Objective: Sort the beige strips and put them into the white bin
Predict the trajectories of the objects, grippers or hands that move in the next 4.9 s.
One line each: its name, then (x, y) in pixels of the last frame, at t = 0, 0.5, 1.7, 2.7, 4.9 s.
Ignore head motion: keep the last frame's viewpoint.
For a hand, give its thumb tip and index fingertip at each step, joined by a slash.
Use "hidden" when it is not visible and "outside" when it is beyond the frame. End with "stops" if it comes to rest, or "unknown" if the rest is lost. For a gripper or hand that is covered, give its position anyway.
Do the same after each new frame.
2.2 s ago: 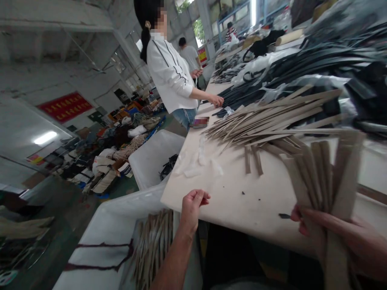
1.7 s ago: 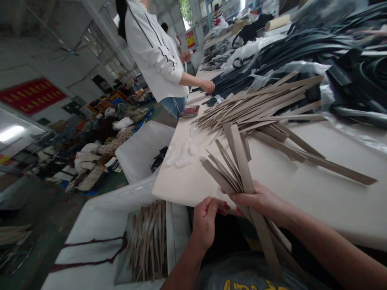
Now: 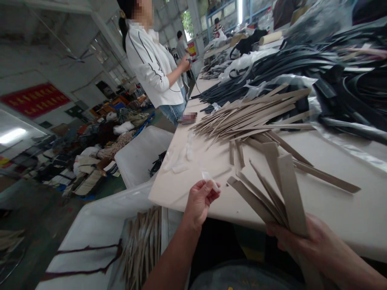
bunch of beige strips: (287, 217) (274, 215) (265, 214) hidden hidden
single beige strip: (251, 200) (248, 204) (241, 204) (236, 199) (134, 225)
clear plastic sleeve: (209, 180) (215, 178) (212, 177) (210, 177) (133, 206)
left hand: (212, 181)/(212, 186) (220, 180)/(221, 184) (219, 181)/(221, 185) (225, 186)/(229, 191) (134, 212)/(135, 216)
right hand: (269, 222)/(272, 234) (264, 224)/(268, 232) (262, 227)/(264, 226) unknown

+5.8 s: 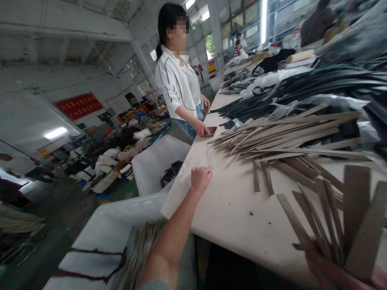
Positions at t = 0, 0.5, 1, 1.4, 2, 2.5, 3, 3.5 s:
bunch of beige strips: hidden (280, 232) (282, 222) (277, 218) (281, 232) (300, 228) (282, 219) (354, 205)
long clear plastic sleeve: (210, 159) (241, 219) (255, 227) (254, 233) (259, 234) (241, 206) (252, 219) (235, 194)
left hand: (212, 173)/(211, 175) (233, 224)/(242, 222) (258, 252)/(252, 228) (262, 244)/(261, 244) (262, 231)/(263, 236) (247, 215)/(242, 216) (257, 230)/(261, 237) (218, 186)/(215, 187)

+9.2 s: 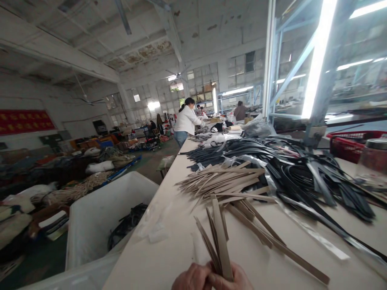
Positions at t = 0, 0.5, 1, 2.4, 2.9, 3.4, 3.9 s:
bunch of beige strips: hidden (228, 248) (238, 241) outside (270, 288) (257, 286) outside
long clear plastic sleeve: hidden hidden (213, 281) (209, 245) (207, 247) (208, 251) (202, 250)

